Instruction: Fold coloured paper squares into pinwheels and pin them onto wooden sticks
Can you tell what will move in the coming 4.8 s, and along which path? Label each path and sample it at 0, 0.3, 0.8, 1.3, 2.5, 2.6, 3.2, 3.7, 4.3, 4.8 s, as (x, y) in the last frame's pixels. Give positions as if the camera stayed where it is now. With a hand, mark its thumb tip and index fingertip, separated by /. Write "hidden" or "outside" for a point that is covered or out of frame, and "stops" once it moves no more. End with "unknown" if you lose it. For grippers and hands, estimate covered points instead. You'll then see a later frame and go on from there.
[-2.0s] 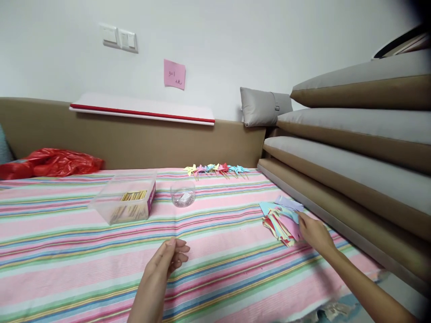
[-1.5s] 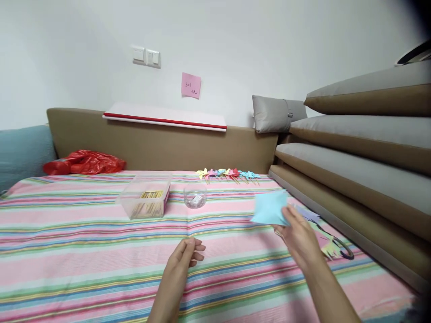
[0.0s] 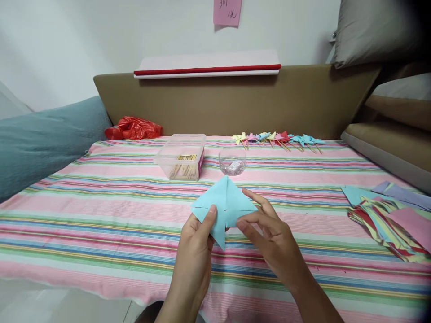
light blue paper square: (224, 209) (232, 205) (230, 204) (212, 197) (200, 200) (199, 198) (210, 210) (226, 221) (245, 234) (224, 217)
bunch of wooden sticks: hidden (352, 232) (352, 232) (352, 232) (331, 224) (329, 216) (273, 164) hidden hidden hidden
left hand: (221, 205)/(222, 209) (235, 209)/(234, 207) (240, 209)/(236, 201) (225, 202)/(214, 203) (211, 203)/(201, 199) (208, 202)/(200, 193) (216, 211)/(217, 210) unknown
right hand: (237, 221)/(234, 229) (244, 213)/(244, 222) (241, 214)/(244, 220) (276, 205)/(269, 194) (311, 221)/(317, 216) (312, 217)/(317, 210) (255, 153)/(255, 157) unknown

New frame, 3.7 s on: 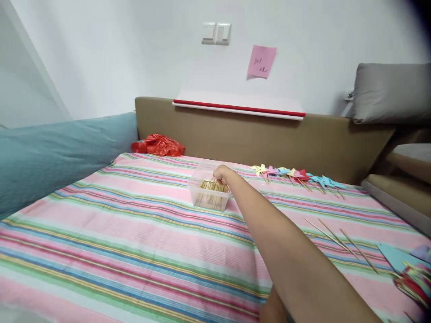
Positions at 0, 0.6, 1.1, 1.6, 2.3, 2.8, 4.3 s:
light blue paper square: (276, 271) (296, 290) (280, 268) (280, 264) (284, 263) (283, 265) (291, 284)

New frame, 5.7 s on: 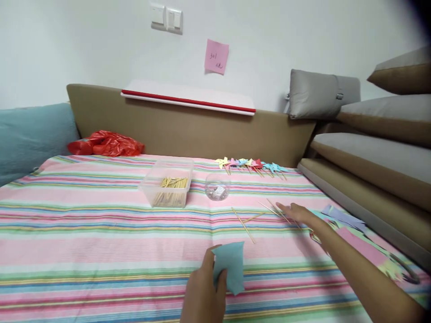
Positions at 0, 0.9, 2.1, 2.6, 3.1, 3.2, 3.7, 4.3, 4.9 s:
light blue paper square: (229, 265) (214, 245) (216, 250) (248, 235) (248, 232) (249, 234) (262, 220) (261, 232) (253, 234)
small bunch of wooden sticks: (269, 212) (256, 216) (171, 179) hidden hidden hidden hidden hidden hidden
left hand: (217, 268)/(222, 255) (209, 248)/(202, 255) (209, 253)/(208, 255) (254, 236)/(238, 224) (256, 236)/(246, 231) (256, 238)/(244, 228) (265, 240)/(247, 221) (261, 238)/(252, 229) (245, 227)/(240, 233)

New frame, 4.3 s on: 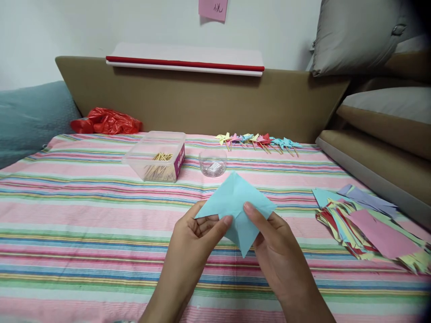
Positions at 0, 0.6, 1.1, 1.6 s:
light blue paper square: (236, 208) (226, 211) (229, 206) (234, 203)
left hand: (233, 214)/(228, 205) (216, 202)/(212, 209) (212, 201)/(220, 199) (225, 204)/(221, 194)
right hand: (246, 202)/(237, 204) (232, 211)/(229, 210) (239, 205)/(236, 210) (239, 205)/(235, 208)

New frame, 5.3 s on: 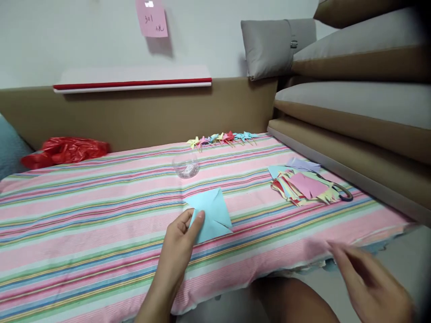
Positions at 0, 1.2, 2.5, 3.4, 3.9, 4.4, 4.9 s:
light blue paper square: (209, 214) (186, 212) (188, 211) (193, 205) (195, 206) (204, 218) (203, 212)
left hand: (206, 212)/(209, 216) (182, 208)/(188, 201) (184, 210)/(187, 208) (194, 213)/(199, 217) (196, 212)/(200, 208) (199, 218)/(181, 198) (203, 218)/(196, 202)

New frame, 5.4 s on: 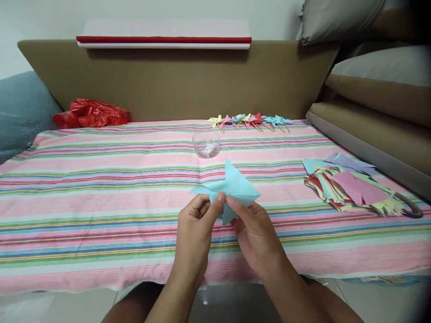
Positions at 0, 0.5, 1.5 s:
light blue paper square: (228, 190) (205, 193) (218, 191)
left hand: (226, 193)/(223, 208) (201, 188)/(197, 206) (219, 195)/(211, 217)
right hand: (231, 194)/(225, 196) (226, 216)/(213, 217) (227, 202)/(228, 206)

